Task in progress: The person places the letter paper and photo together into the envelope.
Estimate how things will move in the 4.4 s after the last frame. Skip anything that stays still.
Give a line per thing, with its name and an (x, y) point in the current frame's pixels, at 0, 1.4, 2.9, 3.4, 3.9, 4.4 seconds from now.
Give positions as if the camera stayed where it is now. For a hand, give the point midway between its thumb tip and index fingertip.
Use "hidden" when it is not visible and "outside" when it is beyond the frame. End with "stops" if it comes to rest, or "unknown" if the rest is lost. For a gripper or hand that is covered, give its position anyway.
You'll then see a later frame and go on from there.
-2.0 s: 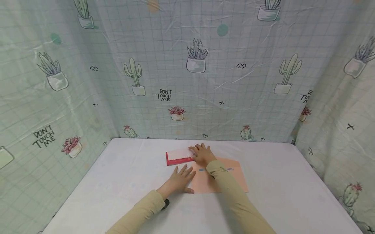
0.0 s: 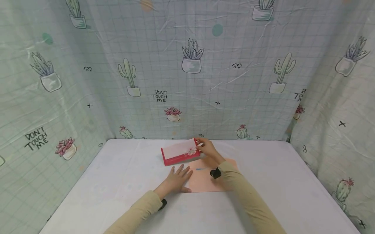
red-bordered pink letter paper: (180, 151) (204, 148) (239, 158) (248, 160) (250, 162) (248, 159)
right hand: (194, 143) (221, 146) (259, 155) (267, 156) (269, 157) (267, 154)

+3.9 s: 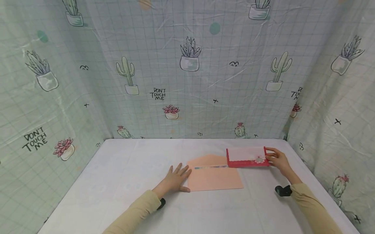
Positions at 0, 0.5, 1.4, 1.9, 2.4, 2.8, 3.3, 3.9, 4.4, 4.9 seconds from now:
red-bordered pink letter paper: (248, 157) (246, 155) (239, 156) (233, 156) (228, 156) (224, 157) (218, 159) (213, 162) stops
right hand: (266, 153) (264, 150) (256, 150) (249, 149) (244, 148) (239, 149) (232, 151) (226, 152) (224, 153) (225, 155)

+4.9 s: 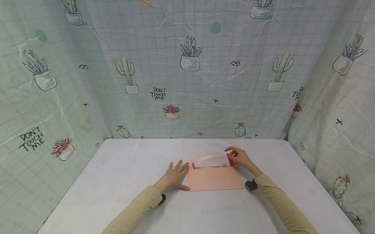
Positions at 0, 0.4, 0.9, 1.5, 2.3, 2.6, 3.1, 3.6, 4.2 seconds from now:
right hand: (226, 155) (227, 158) (226, 160) (226, 162) (226, 165) (221, 167) (209, 169) stops

